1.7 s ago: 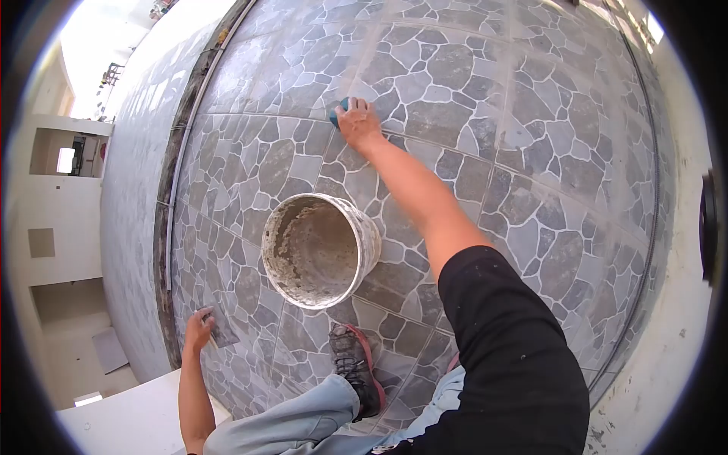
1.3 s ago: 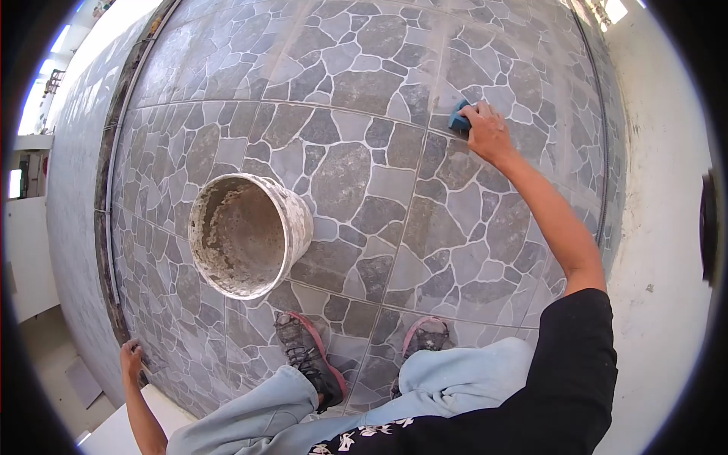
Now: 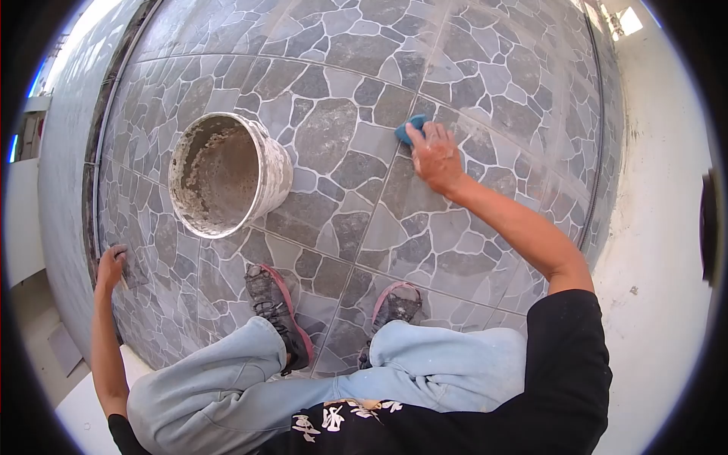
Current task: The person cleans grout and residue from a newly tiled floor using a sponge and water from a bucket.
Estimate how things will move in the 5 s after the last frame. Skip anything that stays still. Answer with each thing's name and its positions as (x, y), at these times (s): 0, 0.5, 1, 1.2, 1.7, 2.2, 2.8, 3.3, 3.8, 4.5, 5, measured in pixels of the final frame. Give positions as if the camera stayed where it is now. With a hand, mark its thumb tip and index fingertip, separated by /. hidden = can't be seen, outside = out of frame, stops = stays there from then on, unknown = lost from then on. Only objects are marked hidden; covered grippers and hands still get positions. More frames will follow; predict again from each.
blue sponge: (411, 131) (336, 122) (271, 90) (276, 86) (340, 81) (282, 119) (265, 112) (306, 132) (320, 133) stops
flat metal scraper: (129, 266) (154, 279) (162, 276) (157, 275) (191, 255) (215, 248) (212, 250) (136, 214) (244, 80) (281, 85) (265, 69)
left hand: (122, 255)/(123, 248) (146, 273)/(146, 262) (156, 266)/(157, 254) (152, 265)/(153, 257) (179, 215)/(195, 231) (201, 217)/(206, 221) (199, 214)/(205, 217) (127, 210)/(130, 204) (243, 77)/(249, 57) (275, 79)/(280, 63) (266, 66)/(270, 49)
right hand: (417, 147)/(410, 128) (343, 137)/(333, 119) (279, 96)/(271, 93) (285, 87)/(273, 87) (348, 94)/(337, 83) (287, 122)/(278, 115) (279, 117)/(264, 116) (327, 144)/(306, 138) (338, 145)/(315, 136) stops

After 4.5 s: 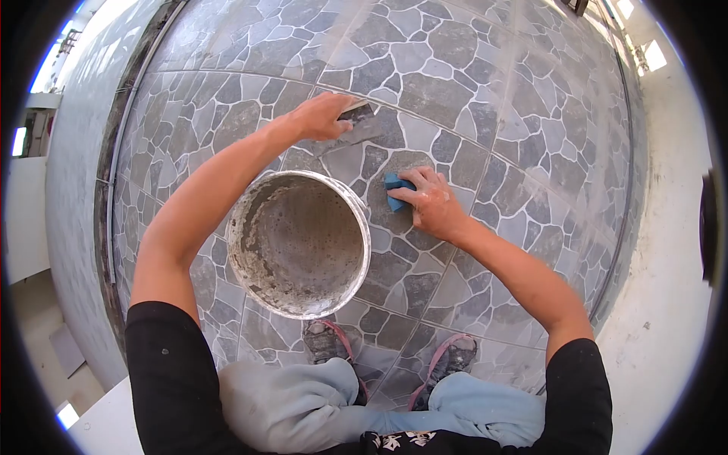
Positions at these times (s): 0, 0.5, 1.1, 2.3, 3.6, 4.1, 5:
blue sponge: (398, 191) (397, 192) (398, 192) (363, 173) (413, 151) stops
flat metal scraper: (350, 127) (330, 105) (367, 127) (156, 180) (308, 92) (343, 107) (345, 110)
left hand: (345, 120)/(349, 101) (333, 103)/(335, 81) (363, 121)/(375, 107) (149, 168)/(129, 129) (311, 85)/(321, 43) (349, 100)/(347, 82) (345, 102)/(346, 87)
right hand: (416, 205)/(395, 194) (415, 204)/(394, 193) (414, 203)/(393, 194) (380, 171)/(355, 166) (424, 167)/(409, 149) stops

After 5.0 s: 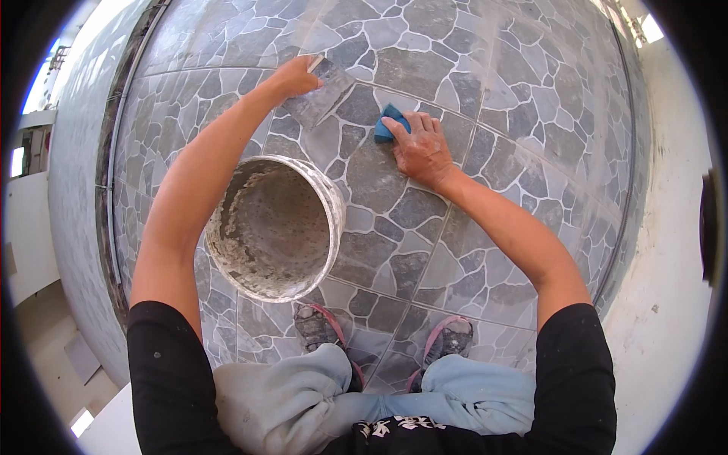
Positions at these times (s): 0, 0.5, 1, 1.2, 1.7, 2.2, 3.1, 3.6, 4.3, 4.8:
blue sponge: (390, 123) (390, 123) (374, 120) (317, 64) (414, 42) (472, 63) (246, 245) (593, 251) (586, 344) (565, 275)
white grout bucket: (274, 229) (274, 229) (274, 229) (274, 229) (274, 229) (274, 225) (132, 178) (311, 123) (349, 132) (349, 132)
flat metal scraper: (320, 92) (330, 92) (225, 35) (209, 78) (171, 229) (231, 290) (147, 256) (259, 196) (229, 236) (241, 306)
left hand: (319, 84)/(320, 69) (329, 79)/(327, 62) (221, 25)/(223, 21) (200, 67)/(199, 61) (165, 202)/(175, 213) (226, 249)/(230, 250) (119, 226)/(131, 222) (255, 154)/(264, 155) (233, 188)/(233, 208) (228, 286)/(227, 269)
right hand: (400, 144)/(386, 120) (400, 143)/(386, 120) (389, 132)/(368, 119) (323, 66)/(315, 62) (401, 50)/(406, 43) (475, 71)/(482, 64) (262, 246)/(249, 247) (593, 257)/(595, 234) (585, 352)/(601, 340) (567, 283)/(571, 272)

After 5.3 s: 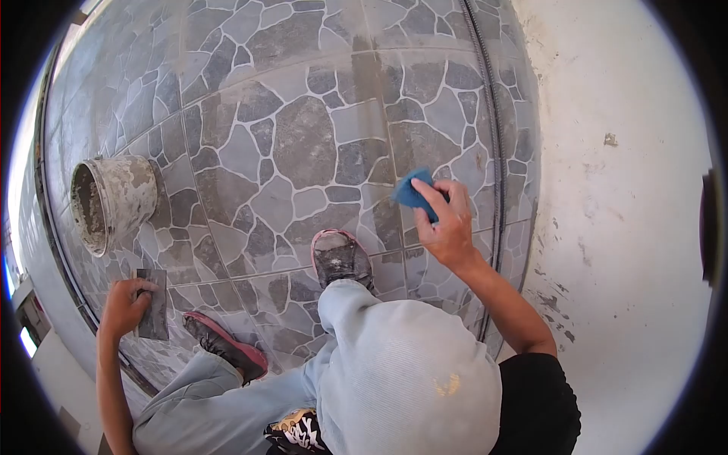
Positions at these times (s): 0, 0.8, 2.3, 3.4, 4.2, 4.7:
blue sponge: (417, 193) (399, 182) (400, 182) (366, 47) (256, 128) (225, 65)
flat metal scraper: (149, 304) (89, 319) (108, 342) (93, 314) (104, 344) (91, 299)
left hand: (145, 300)/(152, 293) (79, 310)/(83, 306) (99, 333)/(103, 326) (86, 307)/(90, 299) (97, 341)/(99, 333) (81, 293)/(84, 286)
right hand: (424, 209)/(417, 183) (399, 196)/(402, 177) (402, 195)/(400, 185) (376, 49)/(369, 38) (265, 139)/(258, 131) (240, 65)/(221, 54)

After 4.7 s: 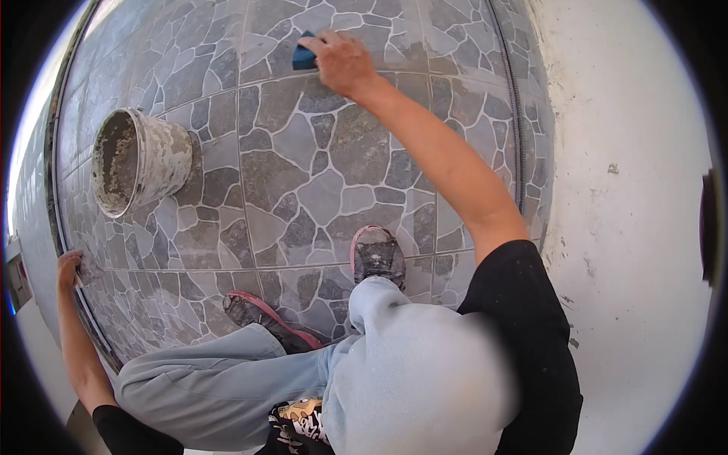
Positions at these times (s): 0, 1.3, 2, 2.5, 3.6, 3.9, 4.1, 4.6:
blue sponge: (305, 52) (252, 82) (351, 69) (204, 83) (333, 87) (406, 65) (245, 227) (395, 143)
flat metal scraper: (86, 270) (101, 320) (105, 307) (101, 286) (86, 265) (92, 283) (84, 241) (88, 293)
left hand: (77, 260)/(82, 254) (90, 310)/(93, 303) (94, 304)/(97, 297) (93, 283)/(96, 276) (79, 258)/(83, 250) (83, 277)/(86, 270) (74, 236)/(77, 228) (78, 287)/(82, 280)
right hand: (319, 57)/(304, 41) (256, 82)/(252, 83) (352, 75)/(350, 66) (209, 82)/(205, 80) (337, 97)/(333, 83) (400, 75)/(409, 60) (262, 238)/(249, 234) (412, 161)/(397, 138)

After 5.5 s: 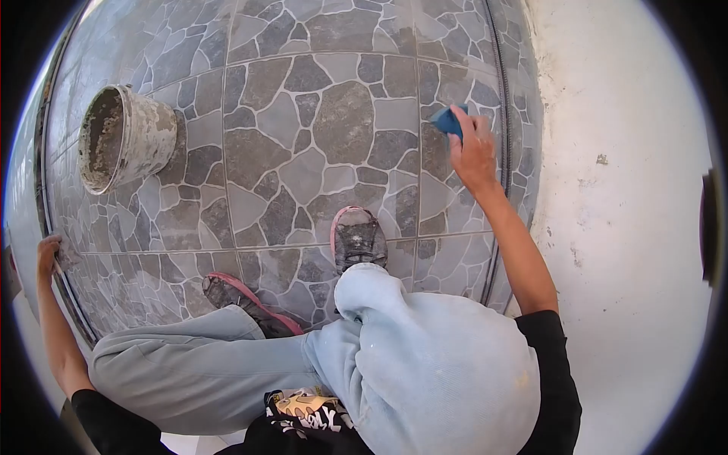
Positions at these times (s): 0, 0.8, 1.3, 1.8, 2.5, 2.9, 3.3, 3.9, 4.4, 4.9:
blue sponge: (450, 122) (406, 201) (361, 130) (365, 73) (451, 51) (393, 166) (502, 42) (503, 38) (476, 94) (541, 192)
flat metal scraper: (65, 254) (64, 267) (58, 225) (68, 269) (71, 268) (62, 262) (51, 267) hidden outside outside
left hand: (56, 246)/(62, 237) (57, 253)/(62, 250) (49, 222)/(52, 211) (58, 263)/(61, 253) (62, 259)/(66, 251) (57, 255)/(61, 247) (44, 261)/(49, 254) unknown
right hand: (454, 136)/(453, 110) (418, 217)/(408, 197) (368, 138)/(370, 121) (367, 84)/(375, 63) (457, 59)/(452, 50) (407, 178)/(393, 165) (509, 59)/(509, 45) (516, 29)/(520, 17) (485, 103)/(478, 91) (556, 196)/(546, 183)

